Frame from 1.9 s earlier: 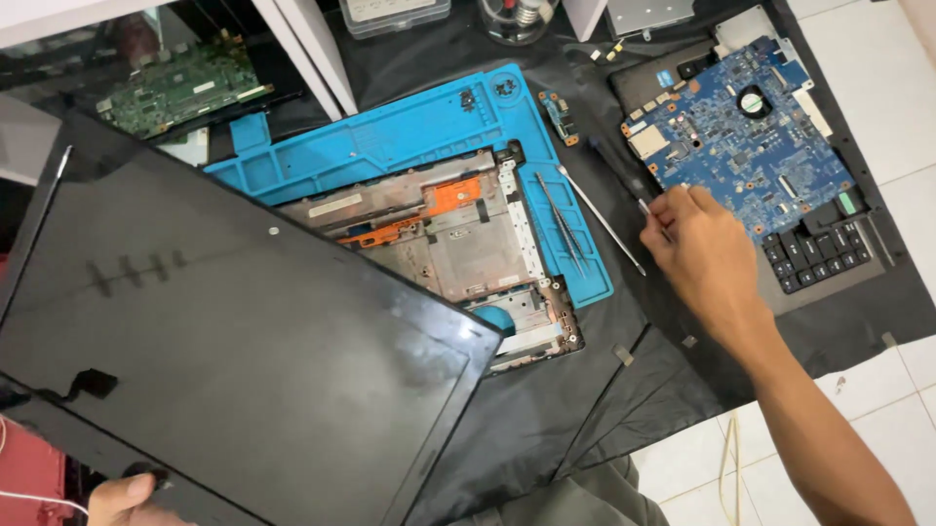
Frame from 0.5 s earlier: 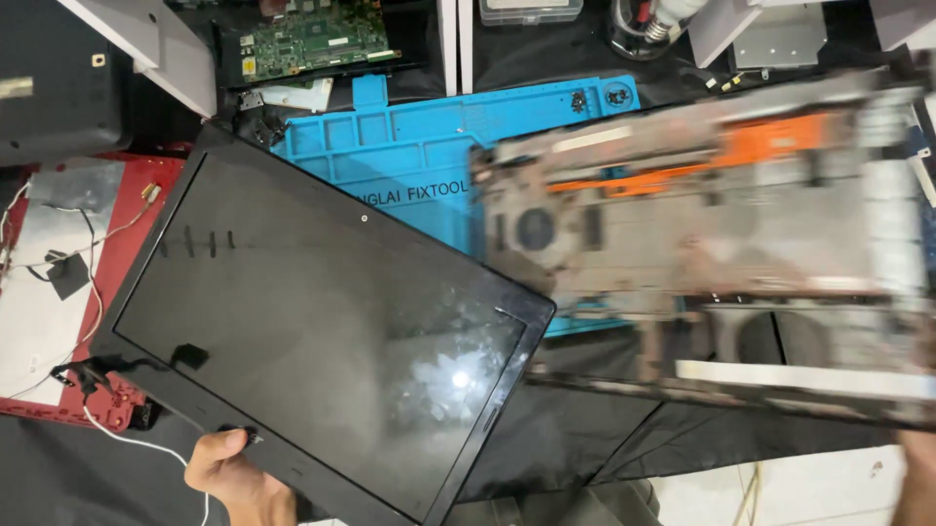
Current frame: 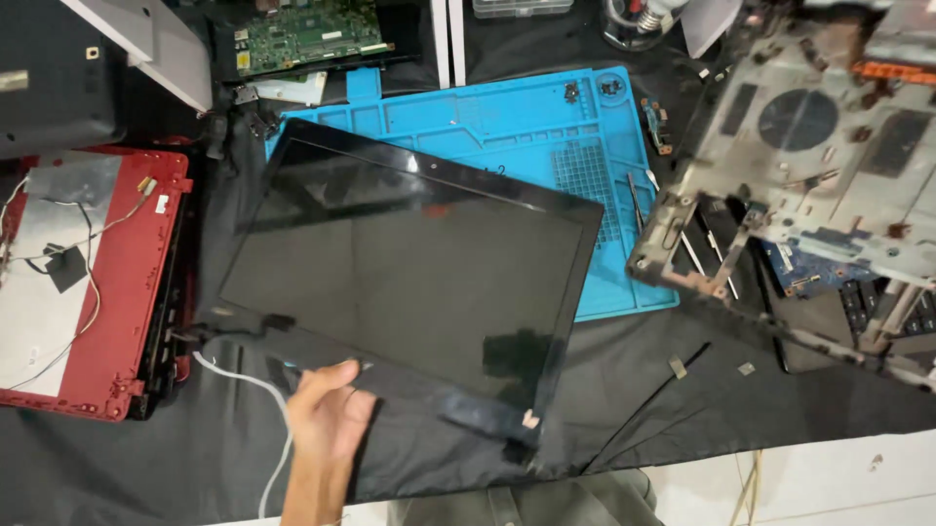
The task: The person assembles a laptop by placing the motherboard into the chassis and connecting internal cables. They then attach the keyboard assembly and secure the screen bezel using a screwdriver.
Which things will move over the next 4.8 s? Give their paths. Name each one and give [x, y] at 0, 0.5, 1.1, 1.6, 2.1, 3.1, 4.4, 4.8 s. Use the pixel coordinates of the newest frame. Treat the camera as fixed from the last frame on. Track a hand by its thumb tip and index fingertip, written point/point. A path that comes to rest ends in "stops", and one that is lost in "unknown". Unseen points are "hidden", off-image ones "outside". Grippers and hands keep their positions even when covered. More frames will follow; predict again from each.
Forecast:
black laptop screen panel: [409, 285] [442, 254] [487, 345] stops
laptop bottom chassis: [706, 222] [704, 204] [486, 220] [499, 229] [456, 173] stops
blue motherboard: [812, 267] [812, 267] [812, 267] [812, 267] [812, 267] [848, 206] [470, 296] [492, 320]
black cooling fan with copper heat pipe: [876, 145] [876, 145] [876, 145] [876, 145] [876, 145] [859, 157] [559, 226] [556, 247]
left hand: [345, 364]/[346, 339] [467, 336]/[464, 311] [461, 411]/[457, 361] [332, 439]/[359, 434] [626, 275]/[632, 259] [787, 139]/[770, 127] [552, 387]/[544, 355] [426, 319]/[435, 309]

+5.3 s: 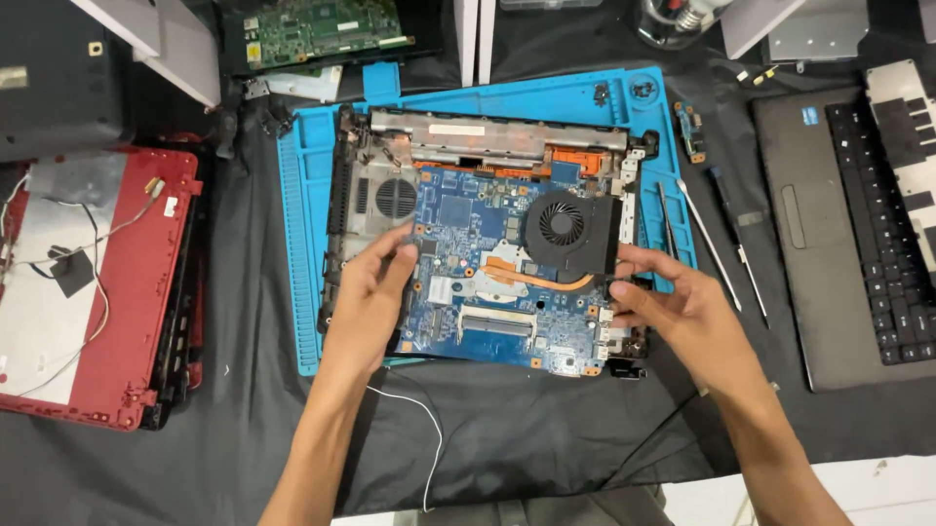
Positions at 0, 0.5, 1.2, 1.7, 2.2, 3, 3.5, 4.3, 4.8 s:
blue motherboard: [505, 275] [514, 276] [508, 275] [494, 274] [486, 285] [484, 299] stops
black cooling fan with copper heat pipe: [566, 234] [572, 233] [531, 245] stops
black and blue screwdriver: [736, 237] [736, 237] [728, 196] [695, 143] [494, 209] [439, 249] [467, 245] [455, 244] [457, 268]
left hand: [414, 248]/[431, 228] [428, 252]/[427, 219] [424, 249]/[426, 219] [443, 277]/[446, 259] [456, 299]/[453, 279] stops
right hand: [619, 293]/[611, 256] [625, 273]/[620, 256] [738, 215]/[748, 192] [708, 148]/[716, 121] [490, 229]/[518, 170] [441, 271]/[439, 232] [468, 266]/[479, 234] [448, 264]/[442, 221] [477, 266]/[473, 245]

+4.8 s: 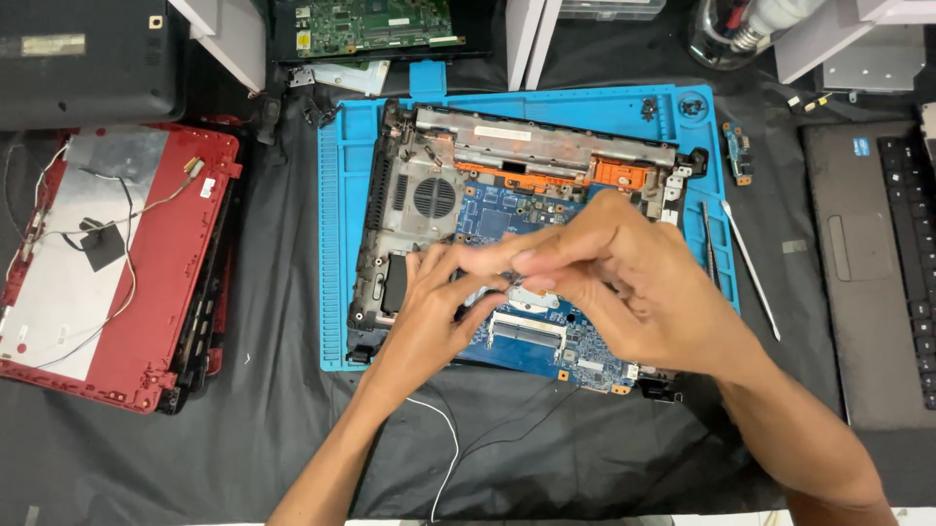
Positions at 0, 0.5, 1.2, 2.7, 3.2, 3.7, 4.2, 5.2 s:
blue motherboard: [531, 302] [533, 299] [532, 299] [570, 303] [560, 304] [558, 296] [556, 305] [560, 298]
black and blue screwdriver: [519, 275] [538, 252] [529, 254] [666, 264] [624, 281] [622, 289] [606, 297] [615, 283]
left hand: [506, 305]/[502, 285] [503, 305]/[502, 289] [504, 307]/[500, 287] [561, 311]/[560, 293] [559, 311]/[558, 293] [560, 312]/[554, 296] [551, 315]/[550, 292] [559, 313]/[553, 288]
right hand: [546, 276]/[549, 255] [547, 274]/[570, 241] [546, 261]/[547, 235] [674, 268]/[739, 239] [637, 288]/[648, 256] [604, 323]/[648, 276] [619, 321]/[610, 305] [625, 302]/[630, 291]

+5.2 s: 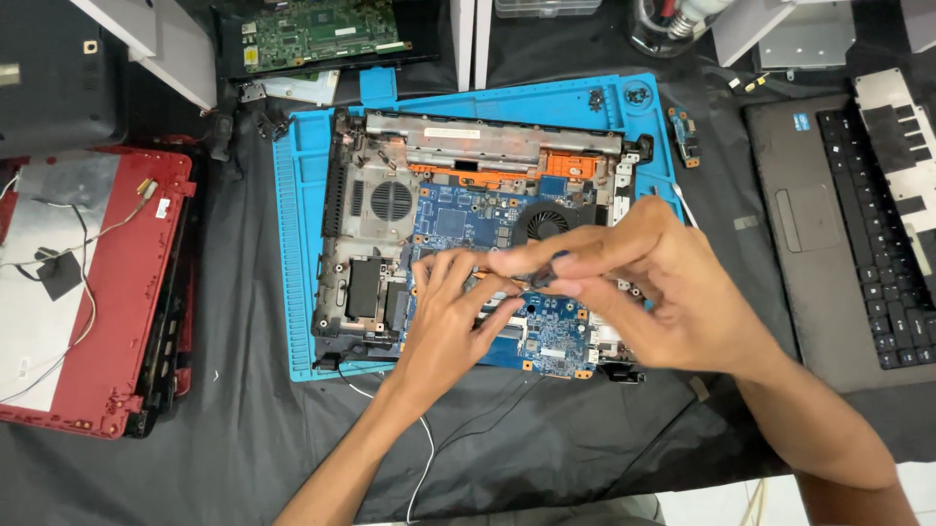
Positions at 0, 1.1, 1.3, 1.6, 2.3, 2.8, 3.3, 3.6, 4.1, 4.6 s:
blue motherboard: [519, 292] [515, 287] [515, 287] [517, 295] [524, 286] [516, 286] [521, 291] [529, 296] [532, 221] [603, 118]
black cooling fan with copper heat pipe: [551, 226] [551, 226] [551, 226] [551, 226] [551, 226] [551, 226] [589, 253] [585, 250] [634, 210] [684, 87]
black and blue screwdriver: hidden hidden [564, 283] [563, 284] [801, 208] [827, 246] stops
left hand: [519, 307]/[512, 283] [519, 310]/[509, 293] [521, 311]/[515, 294] [503, 309]/[510, 284] [507, 281]/[511, 267] [548, 229]/[551, 182] [539, 242]/[534, 191] [540, 231]/[533, 192] [537, 223]/[499, 179] [566, 180]/[541, 172]
right hand: [564, 290]/[564, 278] [575, 290]/[604, 256] [558, 319]/[559, 274] [555, 317]/[545, 285] [741, 178]/[756, 139] [690, 232]/[701, 210] [602, 258]/[626, 214] [605, 253]/[618, 201] [621, 216]/[655, 148] [600, 158]/[631, 131]

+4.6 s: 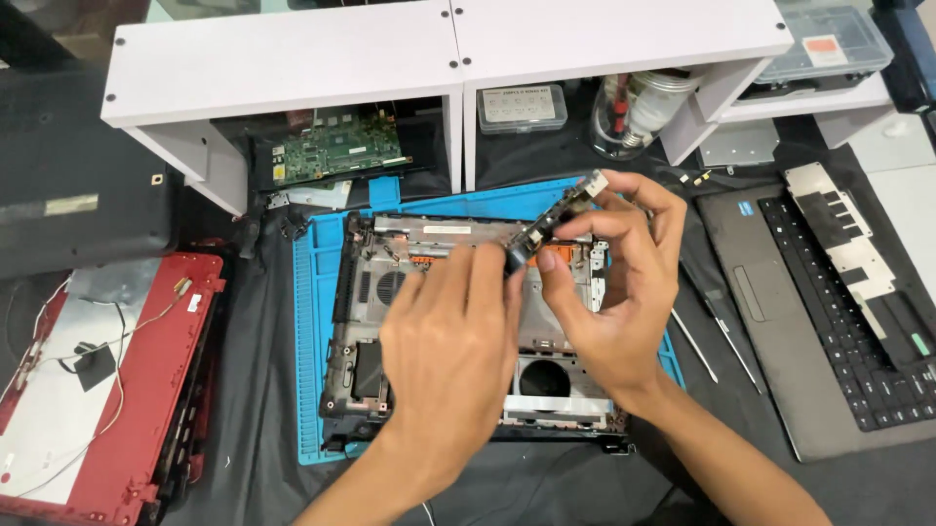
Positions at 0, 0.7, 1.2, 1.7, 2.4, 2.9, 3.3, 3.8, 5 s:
blue motherboard: [541, 226] [486, 252] [497, 216] [463, 302] [457, 307] [489, 323] [513, 334] [519, 351] [543, 369]
black cooling fan with copper heat pipe: [534, 245] [517, 238] [520, 208] [513, 239] [524, 255] [582, 233] [746, 274] [887, 274] [767, 208]
left hand: [517, 274]/[496, 269] [512, 293]/[504, 261] [482, 252]/[454, 246] [485, 234]/[464, 238] [457, 218]/[456, 244] [458, 230]/[461, 253] [489, 249]/[490, 272] [505, 267]/[500, 288] [523, 283]/[529, 291]
right hand: [546, 253]/[565, 234] [546, 252]/[568, 243] [547, 239]/[570, 217] [476, 280]/[538, 169] [489, 289]/[541, 189] [570, 272]/[592, 175] [736, 243]/[680, 205] [921, 299]/outside [768, 236]/[763, 226]

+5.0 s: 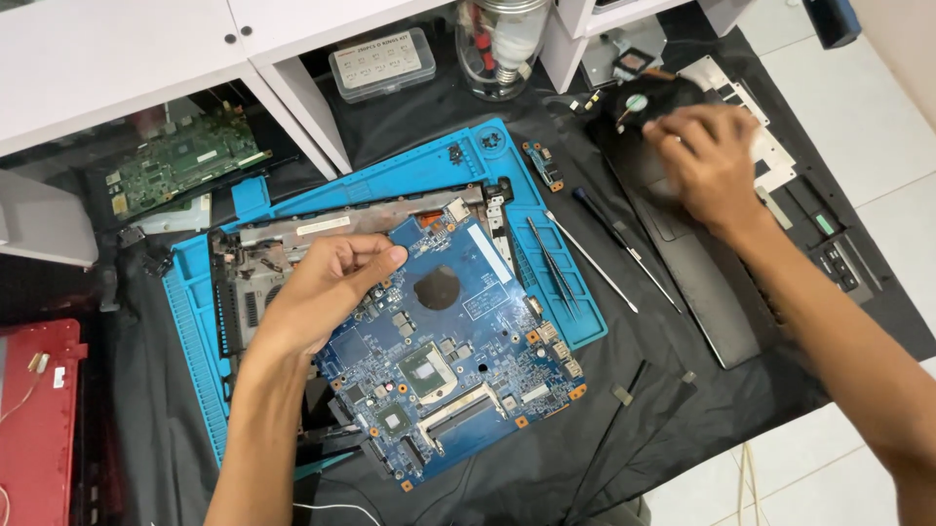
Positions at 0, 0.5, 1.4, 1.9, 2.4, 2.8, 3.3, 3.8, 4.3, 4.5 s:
blue motherboard: [446, 343] [473, 349] [575, 331] [605, 273] [407, 366] [323, 355] [319, 344] [293, 354] stops
black cooling fan with copper heat pipe: [651, 114] [653, 69] [627, 57] stops
left hand: [403, 258]/[415, 264] [421, 264]/[432, 282] [503, 254]/[509, 265] [499, 391]/[471, 333] [367, 479]/[344, 445] [319, 451]/[320, 473] [92, 490]/[85, 443] [173, 383]/[164, 353] [173, 386]/[167, 356] [179, 386]/[172, 356]
right hand: [655, 145]/[647, 135] [674, 107]/[686, 91] [672, 269]/[627, 239] [728, 264]/[704, 227] [517, 465]/[493, 379] [416, 389]/[426, 287] [406, 329]/[399, 269] [395, 343]/[385, 288] [389, 349]/[378, 290] [389, 350]/[378, 291]

